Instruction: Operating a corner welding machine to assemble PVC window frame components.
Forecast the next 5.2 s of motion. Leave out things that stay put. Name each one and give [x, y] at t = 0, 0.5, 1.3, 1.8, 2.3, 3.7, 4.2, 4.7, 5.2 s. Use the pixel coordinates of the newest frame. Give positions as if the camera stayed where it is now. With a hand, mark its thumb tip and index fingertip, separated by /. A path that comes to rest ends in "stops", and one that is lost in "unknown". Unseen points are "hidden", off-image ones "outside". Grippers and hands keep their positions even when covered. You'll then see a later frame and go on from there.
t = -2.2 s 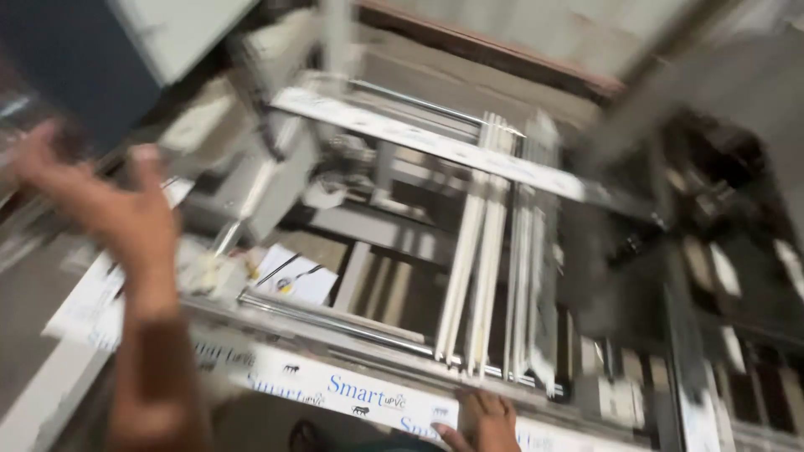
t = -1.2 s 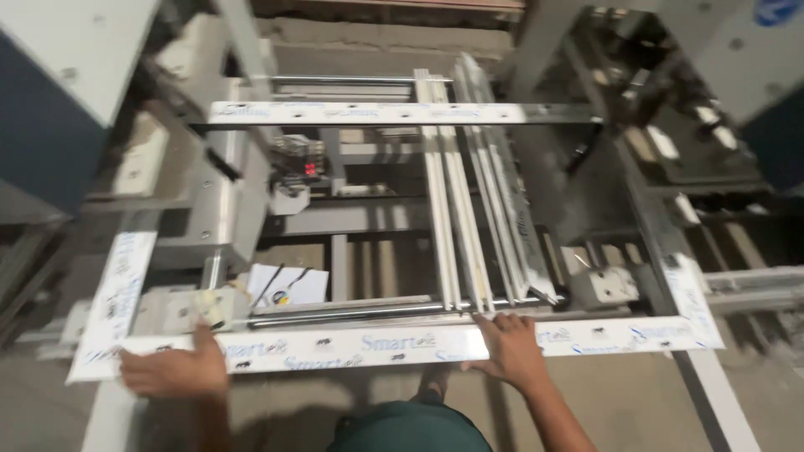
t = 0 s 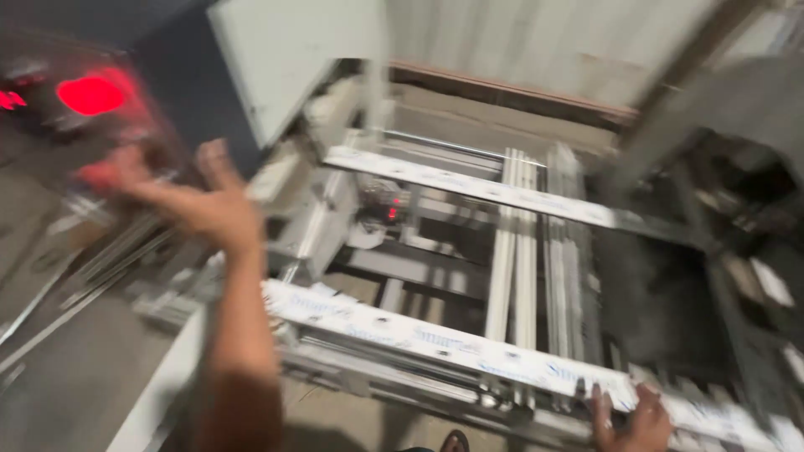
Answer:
white PVC frame section with two short corner legs: [484, 358] [455, 351] [455, 351] [455, 326] [443, 320] [443, 343] [436, 337] [413, 340] [396, 336]
right hand: [602, 400]/[648, 385] outside [495, 383]/[522, 348] [349, 339]/[345, 296] [306, 301]/[317, 269] [182, 275]/[189, 243] [180, 148]/[232, 100] [166, 154]/[230, 107] [140, 166]/[192, 133]

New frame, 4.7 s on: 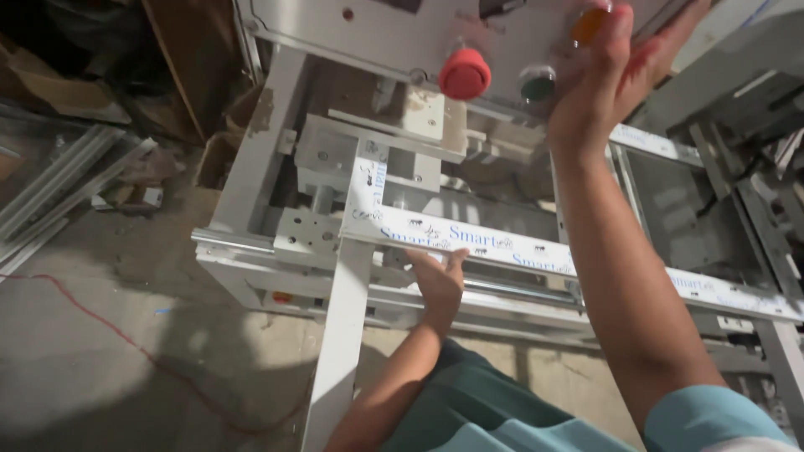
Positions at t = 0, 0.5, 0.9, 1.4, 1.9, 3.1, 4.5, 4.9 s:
white PVC frame section with two short corner legs: [553, 259] [549, 256] [548, 256] [603, 267] [668, 274] [723, 281] [780, 299] [760, 305]
left hand: [465, 248]/[416, 235] [464, 248]/[419, 236] [466, 249]/[421, 241] [455, 248]/[433, 247] [716, 364]/[702, 353] [765, 261]/[750, 227] outside outside
right hand: [619, 23]/outside [608, 36]/outside [614, 35]/[629, 17] [621, 84]/[674, 30] [714, 338]/[707, 340] [790, 319]/[782, 321] [797, 315]/outside [790, 318]/outside

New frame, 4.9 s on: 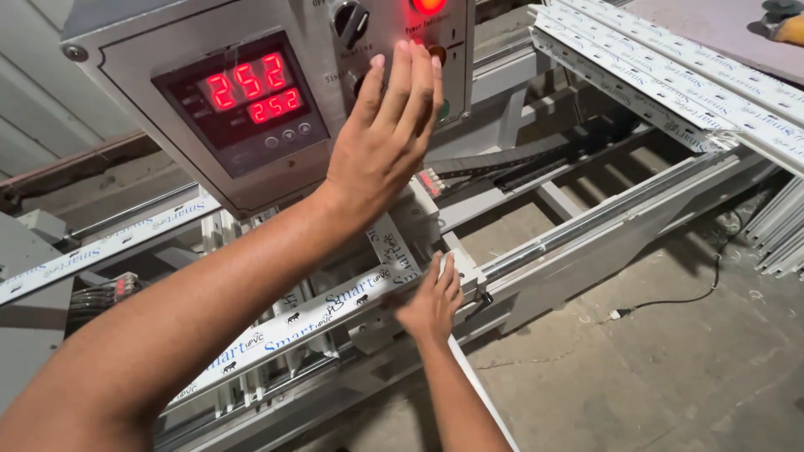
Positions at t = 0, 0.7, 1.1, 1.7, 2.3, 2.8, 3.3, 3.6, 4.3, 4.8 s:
white PVC frame section with two short corner legs: [211, 373] [164, 391] [167, 389] [70, 427] [84, 426] [84, 429] [95, 422] [88, 426] [95, 416] [93, 415]
left hand: [417, 120]/[428, 56] [414, 147]/[429, 113] [412, 136]/[431, 112] [368, 270]/[372, 237] [232, 385]/[212, 362] [232, 390]/[213, 364] [231, 390]/[212, 364] [230, 390]/[211, 365] [234, 384]/[216, 360] [232, 384]/[214, 358]
right hand: [384, 297]/[443, 253] [385, 296]/[443, 255] [393, 300]/[442, 257] [387, 297]/[436, 255] [390, 295]/[429, 260] [399, 292]/[441, 268] [393, 294]/[437, 264] [390, 295]/[433, 266] [394, 287]/[423, 268] [406, 278]/[426, 264]

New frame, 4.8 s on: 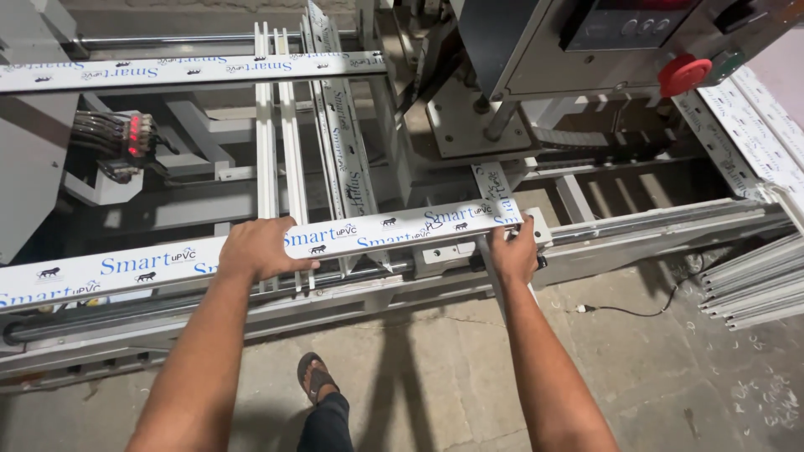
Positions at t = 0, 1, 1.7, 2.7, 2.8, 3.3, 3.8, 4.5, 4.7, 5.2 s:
white PVC frame section with two short corner legs: [176, 260] [208, 259] [232, 246] [186, 250] [183, 245] [187, 253] [164, 252] [161, 265] [155, 272] [127, 272]
small white spacer block: hidden hidden hidden hidden hidden hidden [523, 206] [476, 263] [431, 286] [128, 314]
left hand: [316, 272]/[292, 241] [342, 259]/[320, 223] [490, 223]/[457, 184] [484, 224]/[453, 193] [484, 226]/[453, 193] [481, 225]/[451, 193] [479, 229]/[445, 196] [451, 255]/[433, 207] [418, 290]/[414, 238] outside
right hand: [499, 223]/[518, 215] [503, 186]/[497, 173] [503, 173]/[490, 173] [496, 174]/[487, 171] [496, 170]/[487, 168] [491, 165]/[483, 170] [538, 184]/[533, 187] [483, 272]/[470, 261] [438, 281]/[420, 274] [111, 328]/[124, 314]

